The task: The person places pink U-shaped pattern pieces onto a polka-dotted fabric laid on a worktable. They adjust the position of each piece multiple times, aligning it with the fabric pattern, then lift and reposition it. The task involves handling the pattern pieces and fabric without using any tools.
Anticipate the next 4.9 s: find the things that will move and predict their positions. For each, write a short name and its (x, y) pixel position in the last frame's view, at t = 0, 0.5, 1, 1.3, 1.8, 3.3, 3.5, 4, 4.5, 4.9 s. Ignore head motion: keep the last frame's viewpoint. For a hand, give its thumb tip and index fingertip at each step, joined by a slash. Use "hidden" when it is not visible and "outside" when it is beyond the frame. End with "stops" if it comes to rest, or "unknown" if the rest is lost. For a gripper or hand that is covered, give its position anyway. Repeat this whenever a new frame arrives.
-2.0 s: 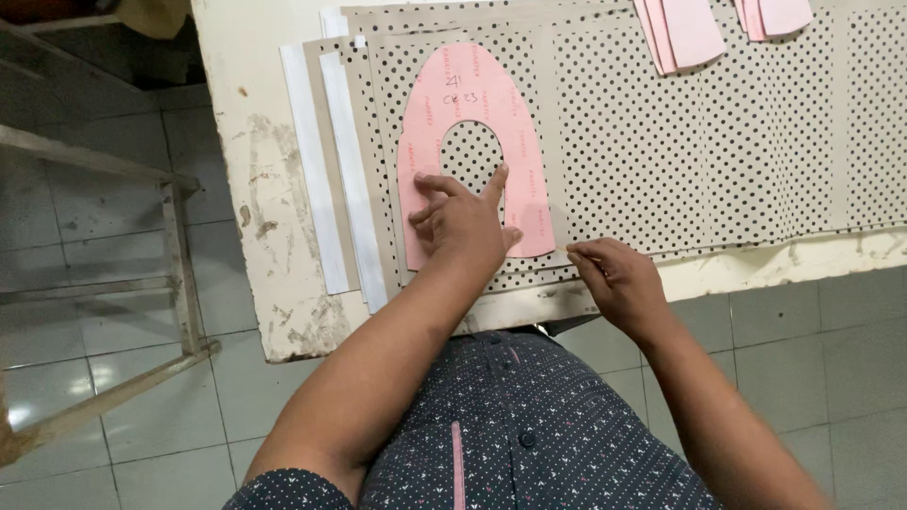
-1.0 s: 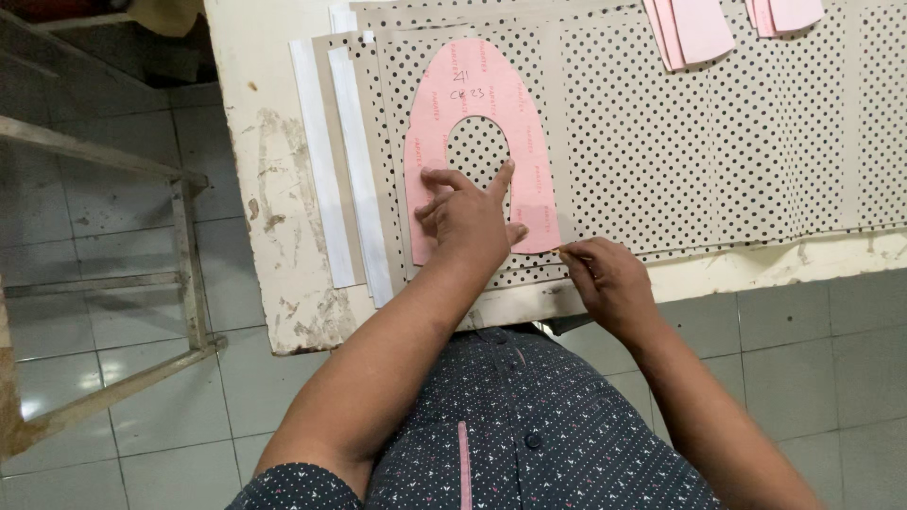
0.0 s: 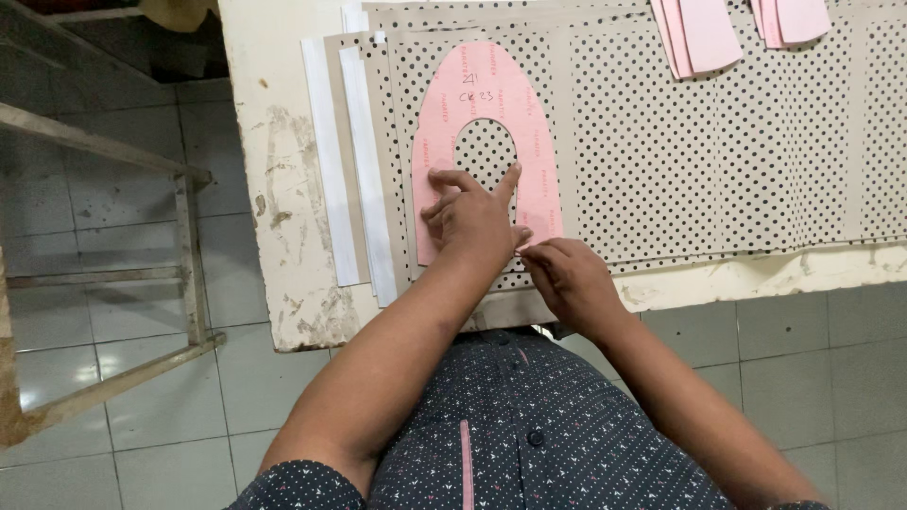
thin yellow marking pen: (524, 252) (536, 241) (528, 205) (531, 144) (514, 107) (483, 240) (483, 250) (473, 257) (446, 262) (436, 260)
left hand: (526, 232)/(514, 164) (452, 220)/(453, 167) (437, 221)/(442, 197) (438, 223)/(442, 194) (444, 218)/(446, 199) (447, 234)/(444, 189) stops
right hand: (526, 263)/(527, 253) (533, 250)/(535, 242) (528, 210)/(531, 206) (528, 154)/(533, 149) (506, 111)/(514, 108) (484, 252)/(483, 244) (489, 260)/(486, 252) (474, 267)/(473, 259) (452, 273)/(445, 263) (443, 273)/(437, 260)

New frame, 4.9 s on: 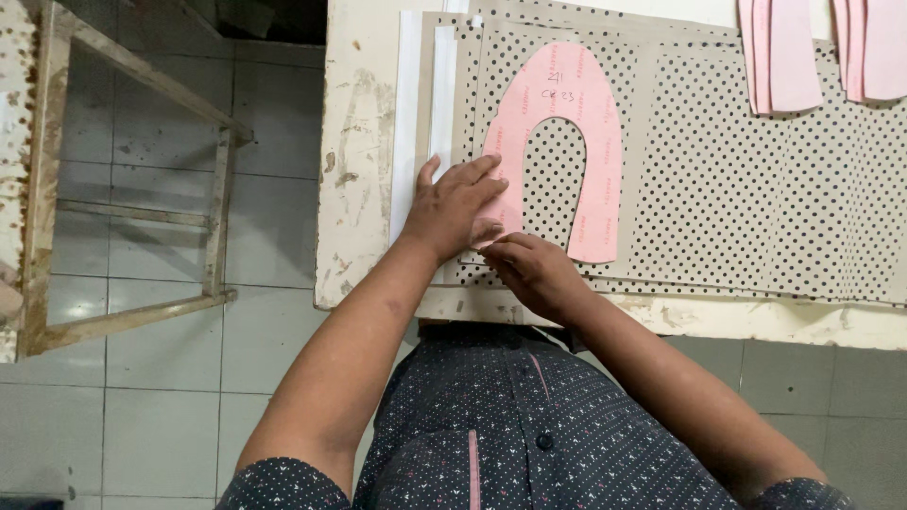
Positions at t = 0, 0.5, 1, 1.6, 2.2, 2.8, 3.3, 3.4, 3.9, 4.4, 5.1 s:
pink U-shaped pattern piece: (557, 106) (557, 106) (655, 94) (850, 143) (724, 251) (665, 241) (665, 241) (665, 241) (661, 241) (737, 210) (698, 221)
stack of pink U-shaped patterns: (819, 41) (819, 41) (819, 41) (819, 41) (819, 41) outside outside outside outside stops
beige polka-dot fabric: (750, 173) (750, 173) (750, 173) (750, 173) (750, 173) (738, 164) (743, 156) (743, 157) (750, 159) (750, 169) (727, 172)
thin yellow marking pen: (485, 251) hidden hidden hidden hidden hidden hidden (845, 36) (839, 116) (832, 192) (778, 192)
left hand: (496, 232)/(501, 185) (498, 233)/(501, 184) (487, 207)/(485, 159) (471, 205)/(477, 160) (467, 194)/(464, 139) (483, 189)/(452, 165) (477, 200)/(464, 178) (474, 200)/(461, 180) (468, 196)/(455, 178) (532, 202)/(522, 172) (634, 229)/(622, 169)
right hand: (489, 265)/(486, 252) (599, 204)/(595, 203) (712, 178)/(716, 176) (856, 249)/(863, 250) (813, 204)/(805, 192) (727, 133)/(765, 96) (769, 56)/(816, 25) (793, 35)/(845, 16) (665, 219)/(722, 186) (802, 185)/(795, 184) (752, 189)/(761, 179)

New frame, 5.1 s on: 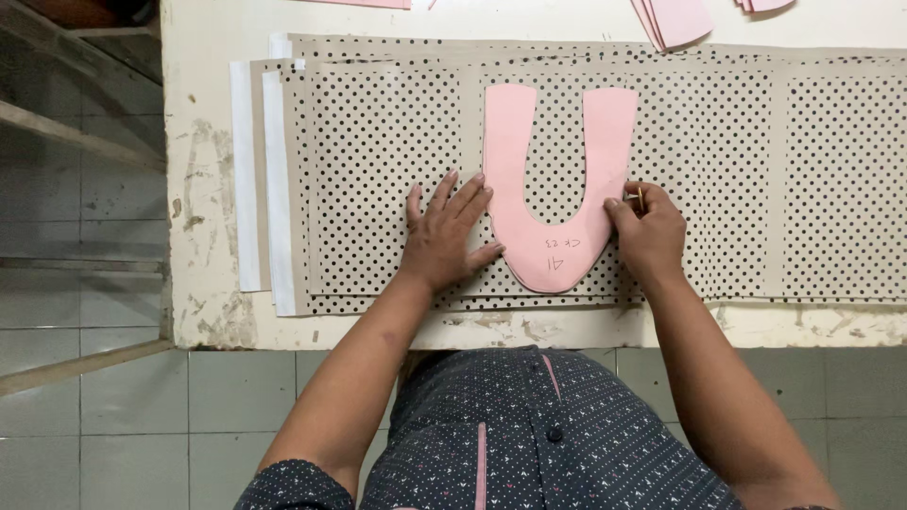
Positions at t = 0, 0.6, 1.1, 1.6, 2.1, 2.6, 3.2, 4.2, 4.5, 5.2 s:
thin yellow marking pen: (638, 198) (633, 200) (633, 201) (626, 219) stops
right hand: (610, 198)/(624, 187) (617, 201)/(628, 180) (617, 208)/(624, 180) (615, 222)/(619, 196) (610, 226)/(614, 197) (610, 226)/(626, 196) (613, 227)/(619, 198) (609, 229)/(618, 197) stops

